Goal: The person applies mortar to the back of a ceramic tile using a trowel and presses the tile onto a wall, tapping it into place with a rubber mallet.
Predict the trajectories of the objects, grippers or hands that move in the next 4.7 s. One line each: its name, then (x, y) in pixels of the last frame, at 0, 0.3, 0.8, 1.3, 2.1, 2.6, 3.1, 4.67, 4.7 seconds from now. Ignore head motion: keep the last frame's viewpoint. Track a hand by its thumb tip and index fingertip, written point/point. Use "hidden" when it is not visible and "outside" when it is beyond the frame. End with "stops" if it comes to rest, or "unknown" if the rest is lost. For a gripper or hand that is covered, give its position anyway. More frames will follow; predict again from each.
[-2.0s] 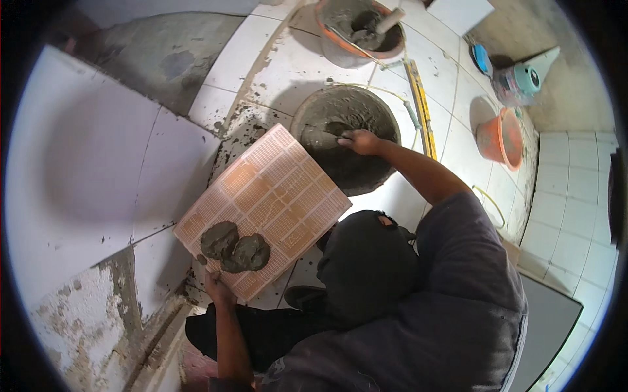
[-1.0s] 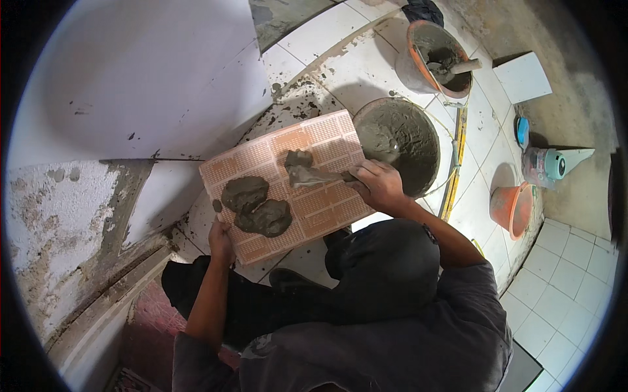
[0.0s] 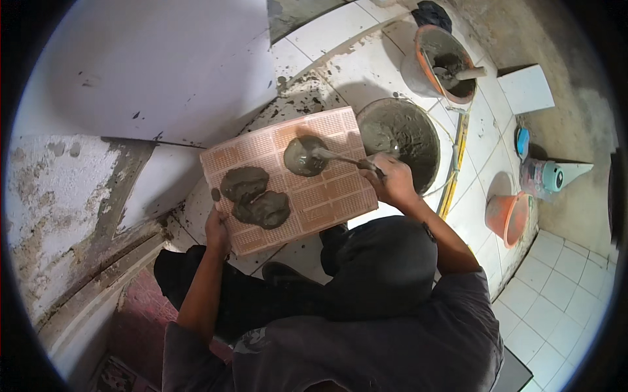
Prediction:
metal mortar trowel: (332, 157) (348, 161) (393, 142) (365, 135) (384, 154) (384, 160) (377, 152) (368, 149) (368, 148)
left hand: (222, 211)/(228, 199) (221, 213)/(227, 197) (217, 214)/(223, 199) (212, 212)/(218, 199) (212, 212)/(218, 197) (213, 209)/(222, 198) (209, 210)/(216, 196) (214, 215)/(221, 201) (215, 215)/(221, 200)
right hand: (364, 175)/(368, 164) (365, 177)/(369, 174) (402, 156)/(403, 154) (368, 155)/(371, 153) (398, 149)/(401, 150) (393, 163)/(393, 160) (385, 162)/(383, 151) (381, 158)/(377, 144) (382, 158)/(379, 144)

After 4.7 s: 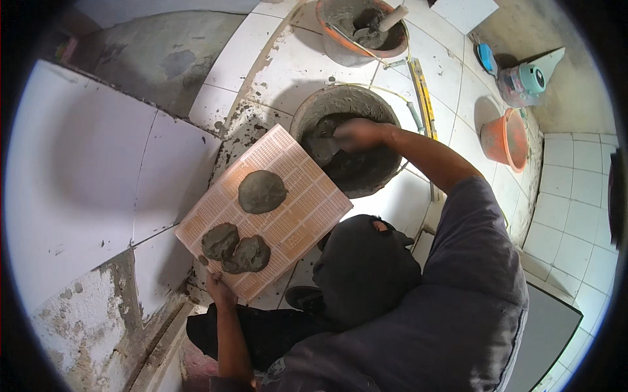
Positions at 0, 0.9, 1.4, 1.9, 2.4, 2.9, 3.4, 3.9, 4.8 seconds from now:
metal mortar trowel: (328, 146) (304, 211) (308, 205) (346, 129) (347, 140) (338, 146) (327, 143) (327, 147) (268, 181)
right hand: (345, 149)/(336, 137) (330, 205)/(320, 198) (339, 200)/(331, 192) (368, 144)/(366, 132) (357, 137)/(358, 133) (344, 150)/(347, 140) (335, 150)/(336, 138) (333, 152)/(334, 141) (297, 187)/(287, 170)

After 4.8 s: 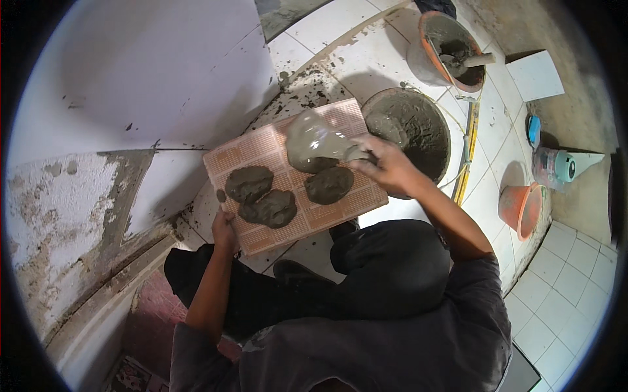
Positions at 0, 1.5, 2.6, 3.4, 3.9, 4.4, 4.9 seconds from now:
metal mortar trowel: (328, 144) (386, 167) (397, 143) (386, 135) (375, 144) (376, 135) (393, 133)
right hand: (354, 162)/(351, 142) (404, 185)/(402, 172) (409, 151)/(409, 149) (399, 145)/(401, 140) (379, 158)/(383, 143) (383, 153)/(386, 140) (408, 158)/(408, 140)

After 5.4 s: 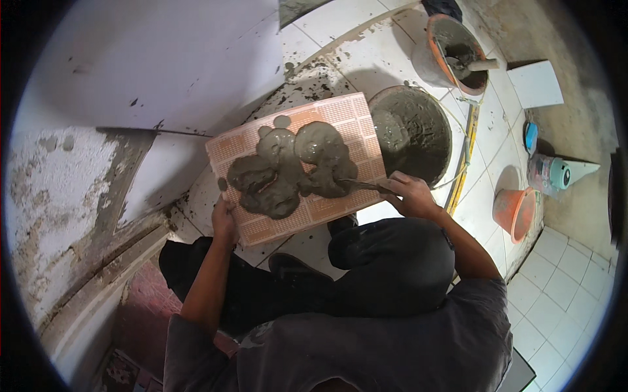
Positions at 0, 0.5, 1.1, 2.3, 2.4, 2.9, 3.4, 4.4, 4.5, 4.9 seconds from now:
white ceramic tile with terracotta back: (296, 169) (298, 169) (298, 171) (190, 313) (191, 317) (196, 328) (185, 347) outside outside (44, 262)
metal mortar trowel: (355, 183) (393, 161) hidden hidden hidden hidden hidden hidden hidden hidden
left hand: (231, 203)/(236, 183) (236, 207)/(244, 193) (236, 215)/(251, 192) (218, 384)/(199, 358) (229, 389)/(210, 365) outside/(213, 373) outside/(214, 388) unknown
right hand: (384, 196)/(379, 182) (402, 188)/(402, 170) (387, 150)/(392, 149) (194, 226)/(199, 212) (186, 224)/(190, 216) (173, 213)/(176, 201) (236, 319)/(225, 317) (125, 311)/(123, 300) (113, 307)/(110, 286) (51, 243)/(49, 179)

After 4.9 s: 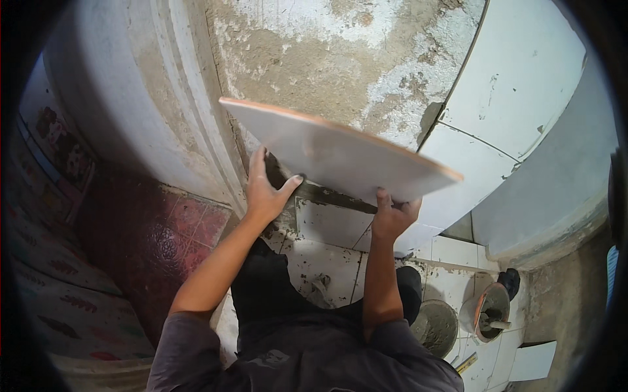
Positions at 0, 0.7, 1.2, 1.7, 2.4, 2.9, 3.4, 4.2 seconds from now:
white ceramic tile with terracotta back: (336, 159) (347, 150) (347, 150) (346, 151) (346, 149) stops
left hand: (296, 177)/(265, 149) (310, 166)/(294, 157) (315, 168)/(295, 166) (315, 167)/(298, 162) (358, 200)/(315, 181) (353, 193)/(324, 199) (351, 190)/(328, 199) (348, 189)/(323, 198)
right hand: (378, 185)/(398, 184) (378, 166)/(394, 170) (381, 166)/(412, 164) (375, 131)/(379, 101) (374, 130)/(388, 98) stops

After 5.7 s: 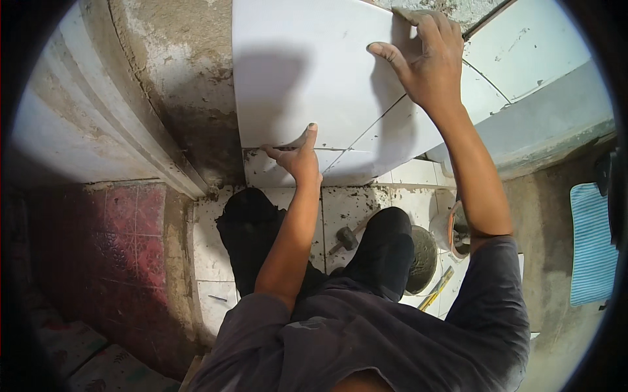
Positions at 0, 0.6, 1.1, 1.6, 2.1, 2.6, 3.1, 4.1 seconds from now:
right hand: (373, 49)/(402, 12) (360, 47)/(396, 14) (321, 43)/(357, 14) (325, 42)/(356, 15) (330, 44)/(363, 14) (333, 38)/(375, 3) (338, 28)/(369, 5) (339, 31)/(375, 11)

